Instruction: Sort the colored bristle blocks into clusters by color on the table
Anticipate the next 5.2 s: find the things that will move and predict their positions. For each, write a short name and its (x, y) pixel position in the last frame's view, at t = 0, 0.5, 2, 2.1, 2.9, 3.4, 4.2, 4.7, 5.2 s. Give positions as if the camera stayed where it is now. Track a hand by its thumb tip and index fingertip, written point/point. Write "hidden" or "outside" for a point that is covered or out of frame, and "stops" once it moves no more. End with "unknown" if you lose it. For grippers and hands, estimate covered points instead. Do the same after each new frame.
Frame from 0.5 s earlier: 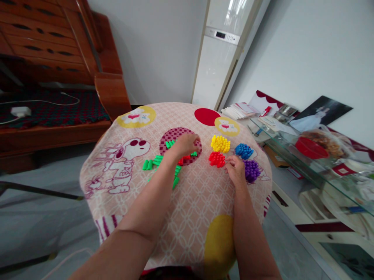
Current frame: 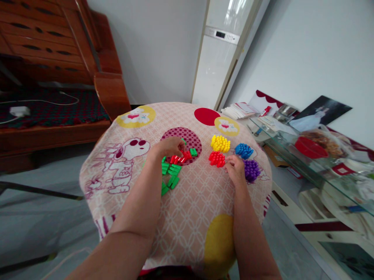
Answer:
red bristle block: (181, 160) (214, 160) (215, 165) (215, 165) (215, 165) (215, 165) hidden hidden hidden
red bristle block: (174, 159) (174, 159) (208, 157) (209, 158) (209, 161) (209, 161) hidden hidden hidden
red bristle block: (188, 156) (188, 156) hidden hidden (188, 151) (204, 148) (211, 156) hidden hidden
green bristle block: (193, 152) (193, 152) (193, 152) (193, 152) (193, 152) (193, 152) (193, 152) (192, 155) (186, 163)
green bristle block: (180, 142) (180, 142) (180, 142) (180, 142) (180, 142) (180, 142) (181, 144) (183, 157) (185, 177)
left hand: (179, 155)/(182, 153) (209, 159)/(213, 160) (203, 155)/(207, 153) (205, 156)/(208, 155) (187, 156)/(187, 154) (204, 150)/(204, 149) (181, 139)/(179, 133) (190, 159)/(192, 155) (175, 157)/(176, 157)
right hand: (226, 165)/(226, 161) (226, 165)/(225, 161) (227, 165)/(225, 161) (227, 165)/(225, 161) (227, 166)/(225, 161) (226, 165)/(225, 162) (228, 165)/(227, 160) (225, 168)/(222, 163) (218, 193)/(213, 183)

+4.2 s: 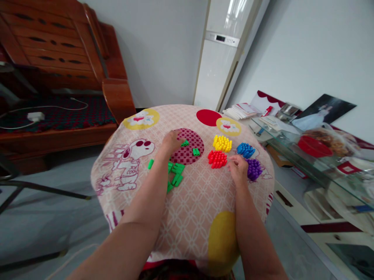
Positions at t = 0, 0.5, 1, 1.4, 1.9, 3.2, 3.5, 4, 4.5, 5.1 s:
green bristle block: (196, 152) (195, 154) (189, 162) (189, 162) (201, 169) (234, 180) (235, 181) stops
green bristle block: hidden hidden hidden hidden hidden (178, 174) (220, 179) (228, 180) (232, 182) (231, 182)
green bristle block: (184, 144) (186, 156) (189, 174) stops
left hand: (184, 139)/(182, 133) (193, 158)/(195, 154) (179, 156)/(180, 156) (177, 162)/(179, 156) (198, 173)/(201, 170) (180, 181)/(185, 171) (221, 181)/(222, 174) (227, 188)/(231, 174) (236, 184)/(230, 188) (232, 176)/(229, 183)
right hand: (230, 163)/(229, 159) (227, 166)/(224, 161) (220, 190)/(216, 181) (219, 189)/(214, 183) (217, 187)/(213, 182) (233, 186)/(234, 185) (236, 190)/(235, 185) (236, 190)/(234, 185) (237, 191)/(235, 185) (238, 191)/(235, 186)

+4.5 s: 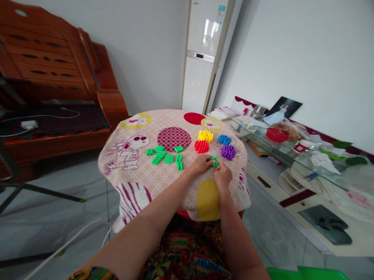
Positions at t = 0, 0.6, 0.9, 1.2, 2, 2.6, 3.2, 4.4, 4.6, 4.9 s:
green bristle block: (179, 149) (179, 149) (179, 149) (187, 152) (205, 160) (209, 161) stops
green bristle block: (160, 149) (160, 149) (160, 149) (160, 149) (160, 149) (160, 149) (163, 147) (199, 156) (197, 157) (194, 146)
green bristle block: (161, 154) (161, 154) (161, 154) (161, 154) (161, 154) (161, 154) hidden (198, 166) (197, 167) (191, 161)
left hand: (215, 161)/(212, 166) (213, 157)/(211, 164) (212, 158)/(212, 162) (188, 146)/(188, 143) (206, 166)/(205, 162) (210, 168)/(209, 156) (163, 148)/(162, 144) (198, 158)/(199, 154) (196, 157)/(197, 153) (192, 144)/(193, 141)
right hand: (218, 168)/(216, 166) (218, 168)/(217, 167) (218, 168)/(217, 167) (217, 168)/(216, 167) (219, 168)/(217, 167) (218, 168)/(217, 166) (218, 169)/(216, 167) (196, 168)/(201, 163) (195, 171)/(199, 165) (193, 166)/(196, 159)

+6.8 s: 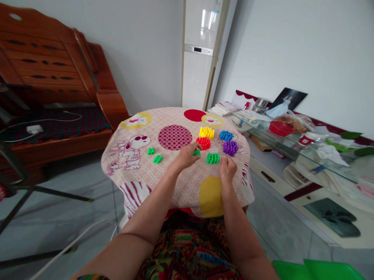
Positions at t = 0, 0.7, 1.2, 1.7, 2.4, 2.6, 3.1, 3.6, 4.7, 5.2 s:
green bristle block: (185, 162) (185, 162) (186, 161) (193, 161) (214, 154) (213, 154) (213, 154) hidden hidden hidden
green bristle block: (197, 152) (214, 160) (212, 163) (212, 163) hidden hidden hidden hidden hidden hidden
green bristle block: (151, 151) (151, 151) (151, 151) (151, 151) (151, 151) (151, 151) (150, 148) (197, 154) (206, 156) (200, 161)
left hand: (197, 157)/(200, 151) (212, 165)/(214, 161) (185, 162)/(185, 157) (189, 160)/(192, 157) (212, 150)/(216, 151) (208, 148)/(210, 147) (153, 150)/(154, 147) (197, 154)/(199, 154) (205, 155)/(207, 154) (197, 160)/(199, 158)

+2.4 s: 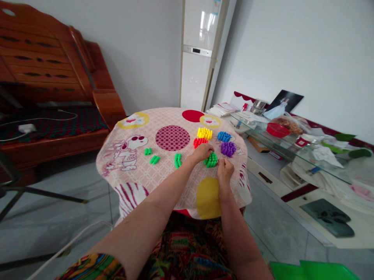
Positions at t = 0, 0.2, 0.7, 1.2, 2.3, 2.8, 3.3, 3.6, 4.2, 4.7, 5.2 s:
green bristle block: (148, 152) (148, 152) (147, 148) (194, 155) (204, 157) (198, 161) (203, 156) (204, 159) (204, 159) hidden hidden
green bristle block: (178, 157) (178, 157) (178, 157) (178, 157) (178, 157) (178, 157) (178, 157) (178, 157) (182, 149) (204, 165) (205, 163)
left hand: (210, 151)/(214, 152) (205, 149)/(208, 148) (150, 150)/(151, 147) (194, 154)/(196, 155) (203, 156)/(204, 155) (195, 161)/(197, 159) (201, 160)/(201, 158) (197, 159)/(199, 157) (181, 153)/(182, 149) (204, 160)/(202, 163) (209, 171)/(205, 165)

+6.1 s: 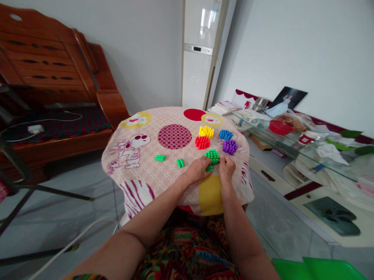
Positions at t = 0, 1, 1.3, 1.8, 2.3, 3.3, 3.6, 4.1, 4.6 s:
green bristle block: (181, 163) (181, 162) (192, 152) (208, 152) (209, 152) hidden hidden hidden hidden
green bristle block: (160, 158) (160, 158) (160, 158) (160, 158) (175, 158) (202, 157) stops
left hand: (208, 172)/(209, 168) (179, 167)/(183, 162) (194, 154)/(194, 154) (208, 150)/(205, 154) (167, 153)/(168, 150) (199, 151)/(199, 156) (197, 152)/(198, 154) (182, 149)/(182, 153) (188, 143)/(189, 143)
right hand: (222, 157)/(220, 164) (223, 157)/(222, 164) (223, 157)/(221, 164) (223, 158)/(221, 165) (222, 157)/(221, 164) (222, 158)/(221, 165) (222, 157)/(221, 165) (222, 158)/(220, 165) (228, 156)/(227, 158)

